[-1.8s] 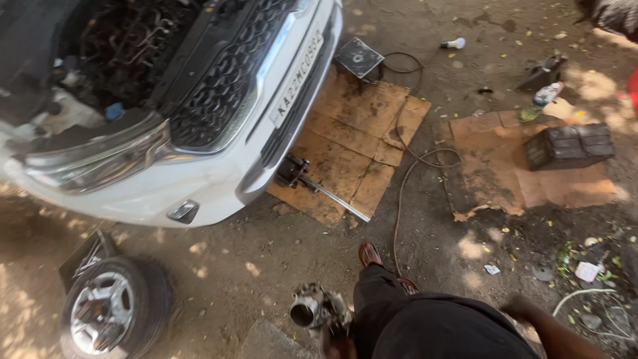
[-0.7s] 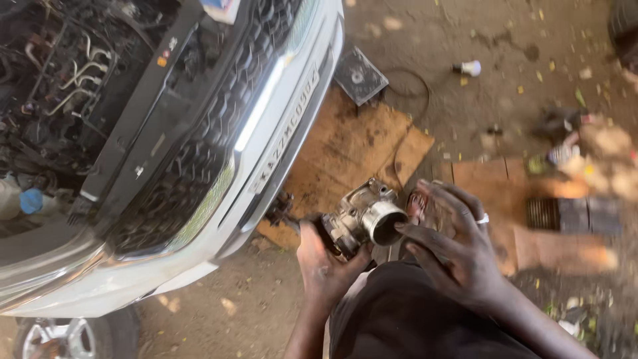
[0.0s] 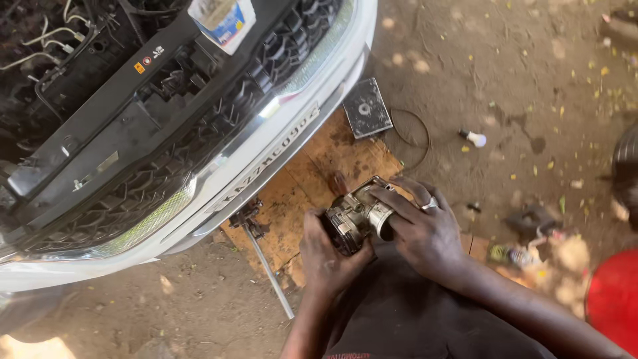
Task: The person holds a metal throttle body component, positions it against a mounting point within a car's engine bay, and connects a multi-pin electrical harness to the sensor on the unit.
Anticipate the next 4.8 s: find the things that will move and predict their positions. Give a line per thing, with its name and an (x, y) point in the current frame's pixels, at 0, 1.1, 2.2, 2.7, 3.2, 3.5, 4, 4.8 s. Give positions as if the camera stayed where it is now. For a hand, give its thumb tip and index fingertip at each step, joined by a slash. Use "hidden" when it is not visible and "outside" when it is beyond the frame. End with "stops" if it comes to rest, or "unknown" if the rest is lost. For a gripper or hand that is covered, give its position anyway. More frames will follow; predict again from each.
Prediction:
metal throttle body: (359, 216) (285, 10) outside outside outside outside (191, 15) (175, 13)
grey wrapped wiring harness: hidden (135, 16) (135, 16) (135, 16) (135, 16) (142, 35) (147, 45) (146, 58)
left hand: (366, 237)/(324, 209) (273, 7)/(269, 15) outside outside (159, 16)/(177, 32) (184, 50)/(188, 60) (175, 66)/(181, 71) (164, 68)/(176, 79)
right hand: (390, 224)/(374, 201) (404, 59)/(431, 61) outside outside outside outside (197, 8)/(183, 7) (180, 10)/(171, 13)

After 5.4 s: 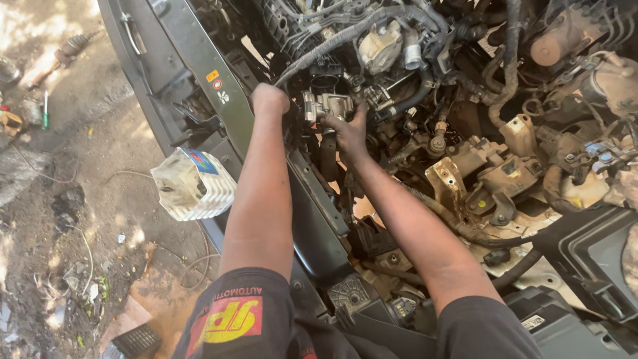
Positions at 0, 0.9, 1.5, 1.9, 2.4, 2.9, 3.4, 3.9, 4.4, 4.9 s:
metal throttle body: (327, 107) (324, 106) (324, 108) (322, 108) (322, 105) (359, 119) (334, 111) (322, 114) (318, 101) (320, 101)
grey wrapped wiring harness: (297, 66) (299, 63) (299, 59) (301, 57) (296, 51) (289, 44) (298, 46) (293, 53) stops
left hand: (280, 104)/(272, 98) (295, 82)/(281, 93) (311, 96)/(305, 98) (307, 90)/(301, 94) (306, 85)/(276, 89) (299, 63)/(270, 70) (311, 70)/(303, 88) stops
right hand: (326, 119)/(345, 97) (322, 118)/(342, 94) (320, 120)/(341, 97) (318, 120)/(339, 96) (318, 115)/(340, 100) (347, 127)/(386, 115) (319, 122)/(354, 98) (305, 129)/(337, 102) (293, 115)/(329, 89) (294, 113)/(330, 85)

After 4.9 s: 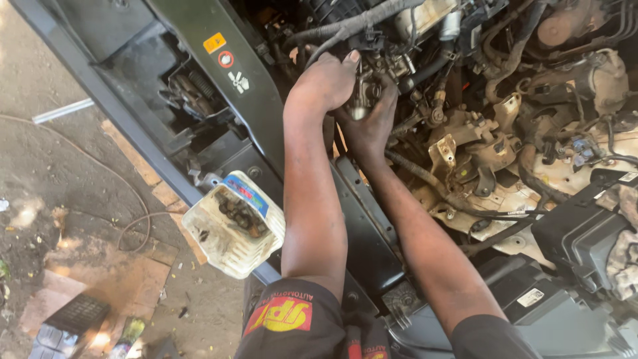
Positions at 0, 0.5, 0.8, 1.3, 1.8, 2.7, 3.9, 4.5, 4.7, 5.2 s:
metal throttle body: (365, 94) (362, 95) (365, 105) (362, 112) (366, 94) (365, 85) (368, 76) (368, 74) (365, 75) (366, 78)
grey wrapped wiring harness: (347, 29) (347, 29) (345, 27) (348, 20) (351, 13) (348, 26) (350, 23) (347, 28) (344, 29) (339, 35)
left hand: (354, 52)/(332, 67) (353, 49)/(330, 67) (355, 50)/(330, 66) (350, 51)/(331, 75) (348, 51)/(331, 75) (333, 92)/(323, 67) (347, 73)/(331, 78) stops
right hand: (329, 104)/(380, 74) (336, 106)/(375, 75) (336, 112)/(378, 84) (337, 112)/(375, 86) (344, 98)/(383, 76) (341, 94)/(380, 65) (345, 87)/(392, 67) (348, 84)/(395, 62) (346, 84)/(390, 63) (379, 90)/(387, 64)

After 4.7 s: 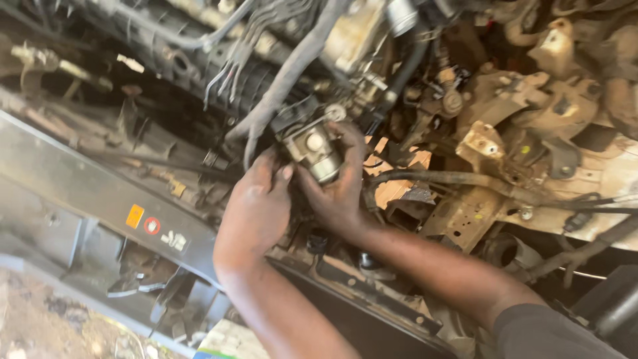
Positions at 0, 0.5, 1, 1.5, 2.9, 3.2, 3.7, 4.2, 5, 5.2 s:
metal throttle body: (313, 148) (318, 147) (323, 138) (308, 145) (310, 145) (311, 147) (308, 148) (303, 148) (331, 178) (332, 189)
grey wrapped wiring harness: (258, 122) (256, 131) (260, 113) (263, 107) stops
left hand: (286, 164)/(275, 148) (288, 160)/(285, 161) (292, 155)/(288, 164) (291, 144)/(284, 163) (295, 138)/(294, 150) (298, 135)/(301, 150) (304, 135)/(302, 158) (300, 133)/(295, 149) (312, 173)/(303, 185) (314, 187)/(305, 194)
right hand: (299, 165)/(333, 123) (344, 146)/(340, 112) (340, 149)/(355, 122) (323, 143)/(329, 121) (327, 140)/(322, 132) (326, 142)/(324, 139) (321, 144)/(321, 142) (316, 142)/(319, 130) (349, 164)/(343, 155) (346, 184)/(347, 165)

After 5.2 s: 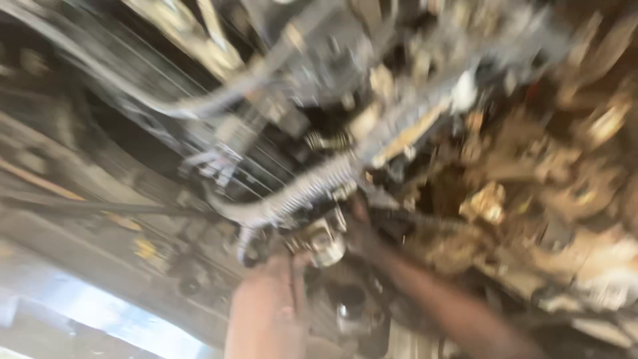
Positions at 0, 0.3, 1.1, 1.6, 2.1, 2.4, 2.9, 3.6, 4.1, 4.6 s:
metal throttle body: (319, 239) (310, 252) (311, 259) (297, 269) (295, 266) (294, 270) (294, 272) (309, 247) (319, 232) (327, 209)
left hand: (302, 267)/(291, 267) (296, 273)/(277, 253) (294, 281)/(279, 270) (263, 272)/(256, 263) (259, 265)/(254, 256) (228, 301)/(224, 288) (259, 259)/(252, 248) (248, 257)/(256, 235) (261, 225)/(270, 201) (267, 192)/(274, 171)
right hand: (334, 218)/(338, 194) (322, 222)/(328, 194) (323, 223)/(322, 216) (324, 220)/(344, 183) (316, 215)/(341, 178) (321, 210)/(341, 179) (318, 221)/(335, 188) (346, 218)/(342, 176) (335, 219)/(349, 178) (338, 210)/(357, 168)

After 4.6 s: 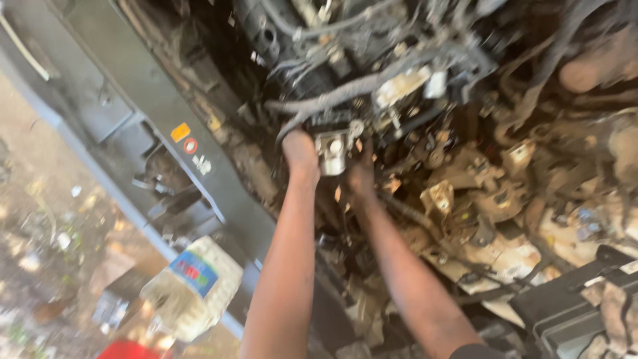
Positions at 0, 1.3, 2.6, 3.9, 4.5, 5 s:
metal throttle body: (334, 150) (317, 151) (315, 147) (334, 130) (329, 127) (326, 122)
left hand: (298, 121)/(306, 111) (287, 107)/(305, 101) (286, 109)/(302, 106) (290, 93)/(299, 91) (287, 90)/(295, 86) (288, 82)/(293, 76)
right hand: (342, 150)/(362, 129) (341, 146)/(343, 136) (339, 153)/(344, 139) (337, 146)/(348, 127) (341, 144)/(348, 131) (334, 144)/(356, 124)

